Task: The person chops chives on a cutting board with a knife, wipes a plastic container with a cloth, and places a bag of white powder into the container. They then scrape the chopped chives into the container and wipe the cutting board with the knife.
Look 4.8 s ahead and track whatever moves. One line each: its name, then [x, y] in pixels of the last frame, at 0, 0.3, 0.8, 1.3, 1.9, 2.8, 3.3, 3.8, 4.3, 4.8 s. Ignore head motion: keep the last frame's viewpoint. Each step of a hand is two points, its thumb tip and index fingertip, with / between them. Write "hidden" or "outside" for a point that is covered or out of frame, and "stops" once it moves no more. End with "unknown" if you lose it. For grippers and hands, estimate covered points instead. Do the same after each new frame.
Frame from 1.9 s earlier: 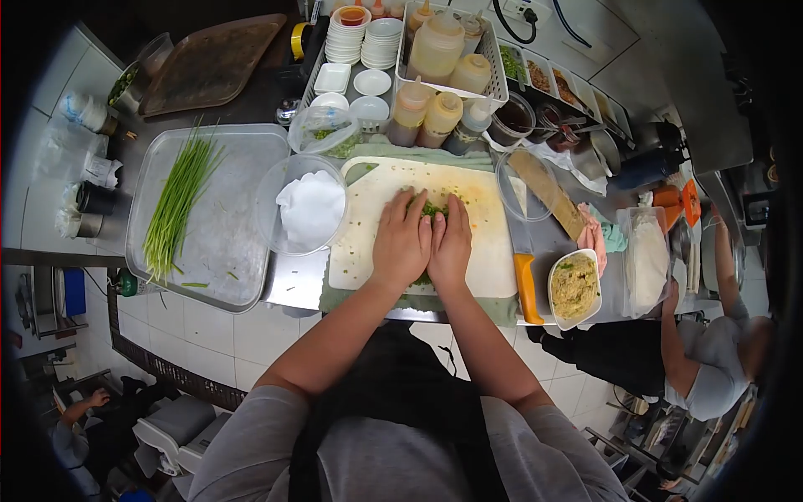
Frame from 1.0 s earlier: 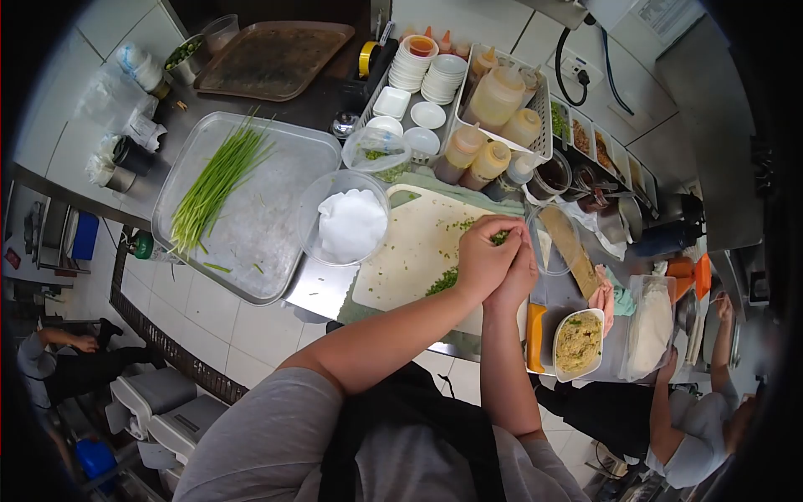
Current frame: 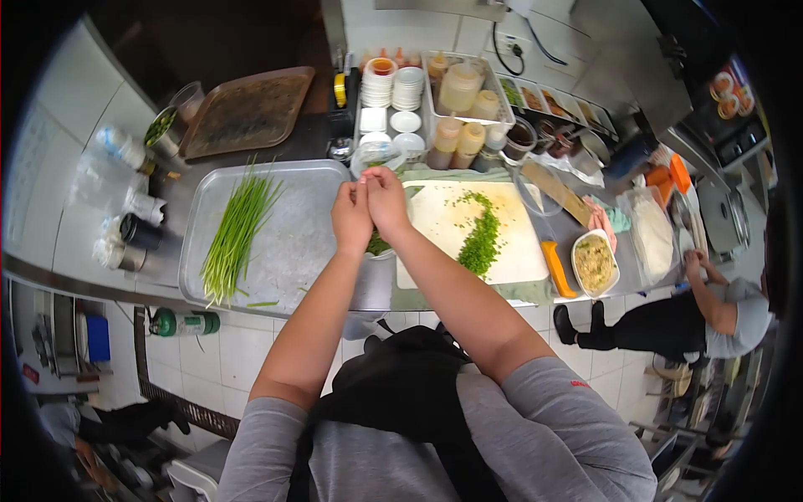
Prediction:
knife with yellow handle: [547, 241] [547, 241] [547, 241] [548, 229] [526, 240] [508, 287] [481, 284] [482, 272] [415, 260] [387, 247]
pile of chopped chives: [479, 241] [479, 241] [479, 241] [479, 241] [482, 241] [481, 248] [491, 247] [491, 234] [417, 195] [375, 234]
left hand: [361, 179]/[362, 186] [363, 185]/[366, 183] [394, 194]/[398, 174] [468, 190]/[464, 178] [483, 273]/[470, 226] [486, 270]/[479, 213] [499, 252]/[499, 230] [498, 230]/[498, 222] [429, 188]/[427, 179] [370, 196]/[370, 190]
right hand: [369, 170]/[362, 172] [390, 164]/[380, 168] [477, 188]/[472, 181] [550, 246]/[552, 223] [548, 289]/[550, 259] [520, 329]/[520, 305] [481, 320]/[489, 297] [474, 305]/[487, 283] [410, 299]/[428, 262] [383, 300]/[401, 264]

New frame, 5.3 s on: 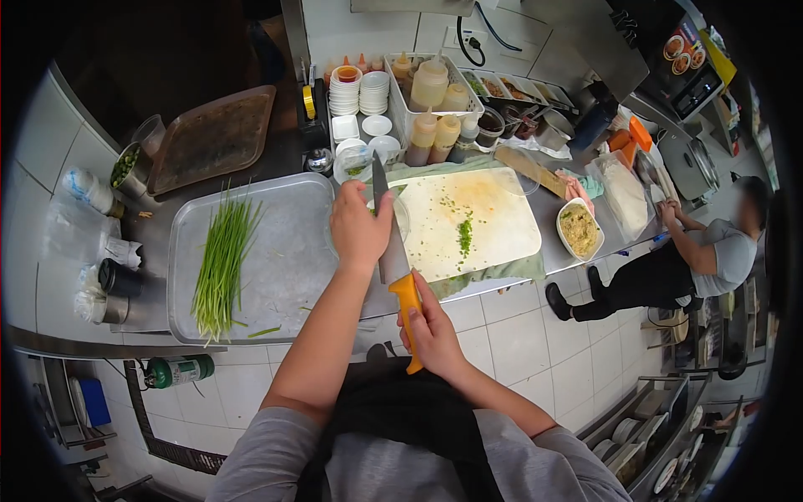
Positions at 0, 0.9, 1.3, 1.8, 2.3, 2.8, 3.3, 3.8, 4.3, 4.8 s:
knife with yellow handle: [395, 261] [489, 221] [490, 222] [479, 227] [471, 284] [457, 282] [512, 238] [493, 252] [507, 243] [480, 258]
round clear plastic container with white liner: [389, 226] [387, 225] [373, 225] [362, 218] [349, 194] [350, 182] [371, 217] [374, 217] [378, 222] [378, 222]
pile of chopped chives: [381, 233] [393, 227] [376, 218] [355, 206] [343, 186] [346, 176] [368, 217] [373, 213] [378, 226] [378, 226]
left hand: [388, 193]/[363, 186] [386, 198]/[387, 184] [403, 200]/[388, 206] [399, 209]/[389, 213] [385, 194]/[375, 198] [387, 188]/[376, 191] [412, 233]/[404, 231] [439, 204]/[422, 214] [428, 174]/[439, 173] [444, 193]/[453, 187]
right hand: [410, 309]/[414, 272] [527, 252]/[519, 228] [531, 247]/[517, 226] [523, 238]/[505, 221] [515, 295]/[497, 274] [501, 306]/[490, 279] [536, 278]/[536, 253] [529, 287]/[523, 261] [521, 268]/[519, 253] [486, 286]/[488, 282]

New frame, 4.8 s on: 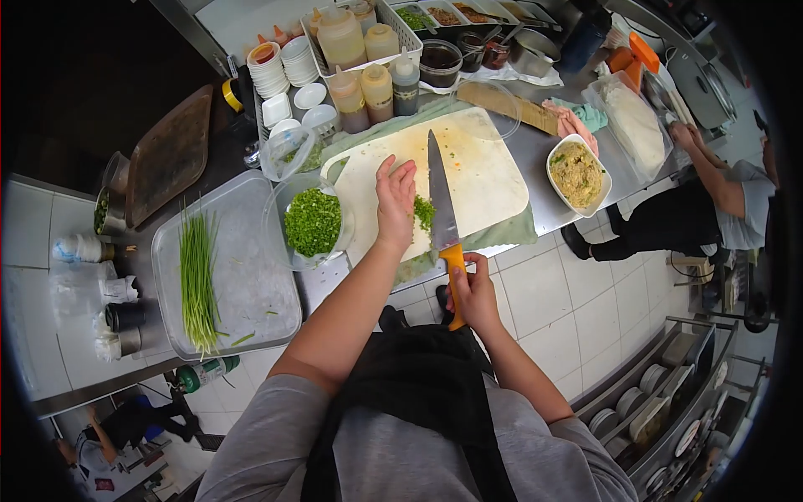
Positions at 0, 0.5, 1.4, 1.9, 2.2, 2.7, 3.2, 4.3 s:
knife with yellow handle: [445, 231] [432, 232] [309, 222] [308, 221] [309, 226] [313, 250] [482, 231] [484, 225]
left hand: [378, 166]/[397, 151] [374, 178]/[393, 160] [291, 177]/[277, 157] [270, 175]/[274, 169] [259, 178]/[276, 179] [282, 165]/[252, 161] [281, 188]/[276, 176] [327, 197]/[332, 179]
right hand: [454, 265]/[459, 258] [433, 268]/[438, 265] [316, 275]/[330, 244] [321, 278]/[334, 247] [325, 283]/[336, 252] [336, 308]/[342, 276] [503, 272]/[503, 256] [523, 235]/[512, 227]

